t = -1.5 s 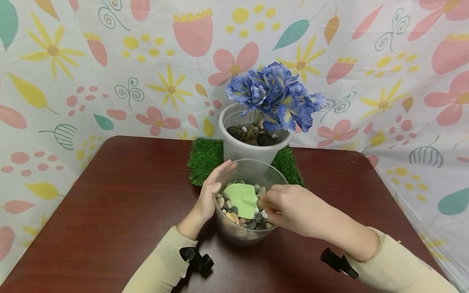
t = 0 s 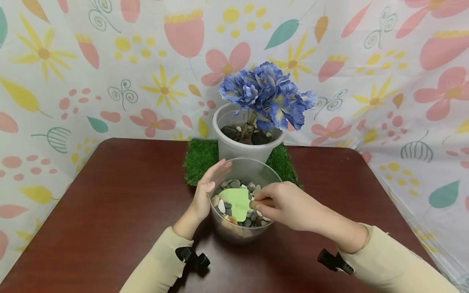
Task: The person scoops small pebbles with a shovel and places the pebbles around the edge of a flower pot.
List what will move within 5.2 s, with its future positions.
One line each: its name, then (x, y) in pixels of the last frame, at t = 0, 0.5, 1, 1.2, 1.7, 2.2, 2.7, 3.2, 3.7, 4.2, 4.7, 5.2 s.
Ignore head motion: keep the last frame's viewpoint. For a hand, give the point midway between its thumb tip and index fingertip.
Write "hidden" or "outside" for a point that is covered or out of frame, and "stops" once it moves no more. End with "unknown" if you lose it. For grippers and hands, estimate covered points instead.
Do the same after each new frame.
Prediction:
green shovel with wooden handle: (243, 203) (245, 202) (248, 199) (249, 198) (251, 194) (251, 195) (254, 201) (256, 203) (258, 201) (255, 205) (257, 202) (261, 199)
scoop of tan, white and dark gray pebbles: (222, 205) (223, 203) (224, 200) (224, 198) (224, 194) (225, 196) (226, 203) (228, 205) (230, 200) (228, 206) (229, 200) (233, 197)
right hand: (262, 209) (267, 202) (271, 198) (273, 198) (276, 193) (277, 194) (282, 198) (285, 201) (287, 199) (283, 203) (284, 201) (289, 199)

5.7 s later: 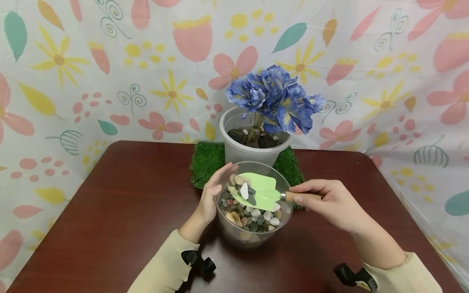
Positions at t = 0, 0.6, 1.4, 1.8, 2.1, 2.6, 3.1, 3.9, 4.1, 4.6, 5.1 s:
green shovel with wooden handle: (272, 194) (275, 193) (275, 190) (278, 189) (278, 190) (284, 186) (285, 182) (285, 179) (286, 178) (284, 176) (284, 174)
scoop of tan, white and dark gray pebbles: (243, 189) (246, 187) (247, 183) (249, 182) (248, 182) (254, 177) (256, 172) (258, 169) (258, 168) (257, 167) (258, 164)
right hand: (300, 197) (305, 196) (305, 195) (308, 192) (308, 194) (314, 192) (314, 188) (314, 182) (315, 185) (312, 183) (313, 179)

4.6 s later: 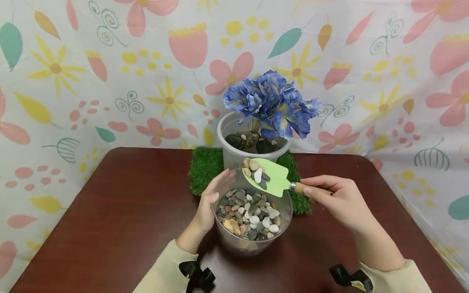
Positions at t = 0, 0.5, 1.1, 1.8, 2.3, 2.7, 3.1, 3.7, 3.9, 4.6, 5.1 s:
green shovel with wooden handle: (282, 181) (282, 179) (281, 172) (282, 164) (283, 162) (283, 161) (280, 157) (279, 154) (280, 153) (281, 145) (278, 143)
scoop of tan, white and dark gray pebbles: (255, 172) (256, 169) (256, 163) (255, 155) (257, 152) (259, 150) (257, 147) (257, 143) (259, 142) (260, 135) (259, 135)
right hand: (310, 188) (311, 184) (310, 176) (309, 167) (310, 167) (309, 166) (304, 163) (302, 161) (303, 158) (305, 149) (301, 147)

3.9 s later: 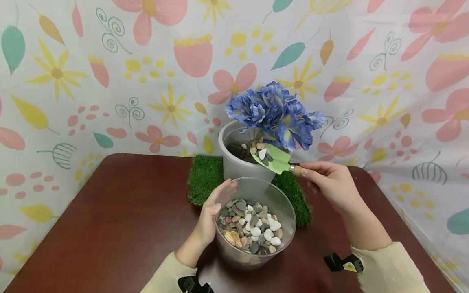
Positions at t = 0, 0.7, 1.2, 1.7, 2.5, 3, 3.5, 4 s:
green shovel with wooden handle: (283, 163) (283, 154) (281, 153) (279, 151) (276, 153) (271, 151) (279, 152) (287, 167)
right hand: (306, 169) (308, 159) (304, 157) (305, 155) (294, 159) (292, 158) (302, 161) (317, 183)

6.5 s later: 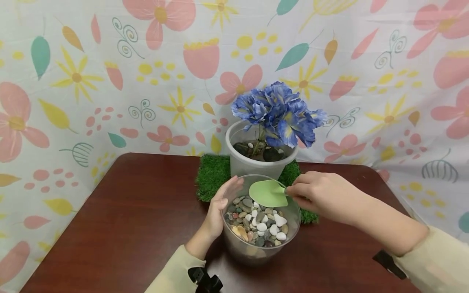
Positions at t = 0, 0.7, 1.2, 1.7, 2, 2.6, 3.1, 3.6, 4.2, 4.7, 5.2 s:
green shovel with wooden handle: (276, 193) (277, 199) (278, 200) (275, 199) (277, 201) (271, 213) (262, 212) stops
right hand: (298, 196) (300, 203) (302, 204) (300, 203) (304, 209) (292, 213) (284, 214) (281, 210) (278, 212) (289, 215) (282, 220)

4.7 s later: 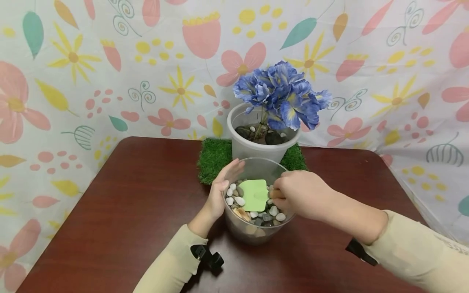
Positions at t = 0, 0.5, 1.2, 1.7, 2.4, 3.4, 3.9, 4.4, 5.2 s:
green shovel with wooden handle: (259, 195) (260, 197) (257, 194) (259, 197) (266, 205) (268, 200) (269, 197) (265, 201) (264, 197)
right hand: (290, 199) (283, 204) (278, 200) (282, 203) (289, 211) (292, 207) (292, 204) (287, 206) (287, 203)

